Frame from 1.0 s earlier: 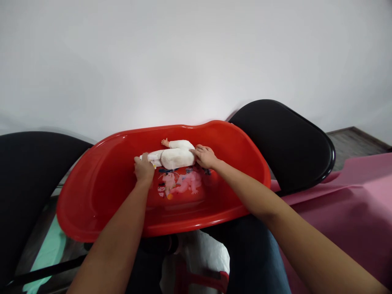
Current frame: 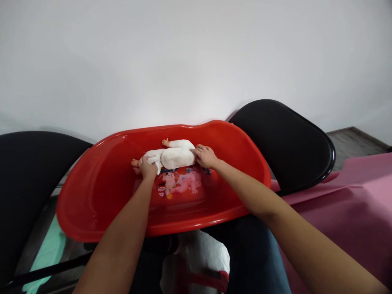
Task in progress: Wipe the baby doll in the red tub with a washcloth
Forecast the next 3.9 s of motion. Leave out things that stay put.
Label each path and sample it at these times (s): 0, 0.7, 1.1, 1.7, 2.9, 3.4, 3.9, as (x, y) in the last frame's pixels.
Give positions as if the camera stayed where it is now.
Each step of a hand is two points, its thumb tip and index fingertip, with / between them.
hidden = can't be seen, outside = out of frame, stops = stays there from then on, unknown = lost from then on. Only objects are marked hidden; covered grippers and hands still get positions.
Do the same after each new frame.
white washcloth: (154, 159) (158, 169) (144, 165) hidden (151, 157) (160, 174) (150, 176)
left hand: (152, 163)/(149, 157) (155, 170)/(155, 168) (148, 164)/(142, 162) unknown

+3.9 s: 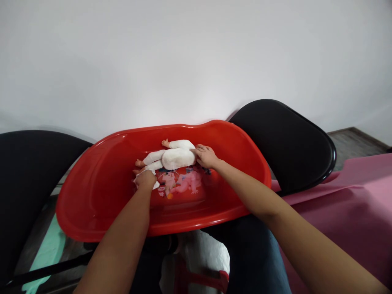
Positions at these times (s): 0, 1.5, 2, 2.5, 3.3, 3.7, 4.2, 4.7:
white washcloth: (149, 176) (145, 158) hidden hidden (152, 160) (152, 161) (154, 166) (169, 155)
left hand: (154, 176)/(150, 172) (150, 166)/(148, 163) unknown

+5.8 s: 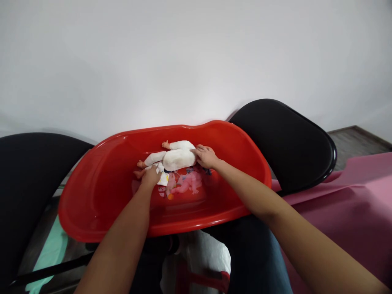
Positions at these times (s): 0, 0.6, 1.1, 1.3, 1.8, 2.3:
white washcloth: hidden (156, 154) (150, 165) (153, 162) (157, 166) (160, 158)

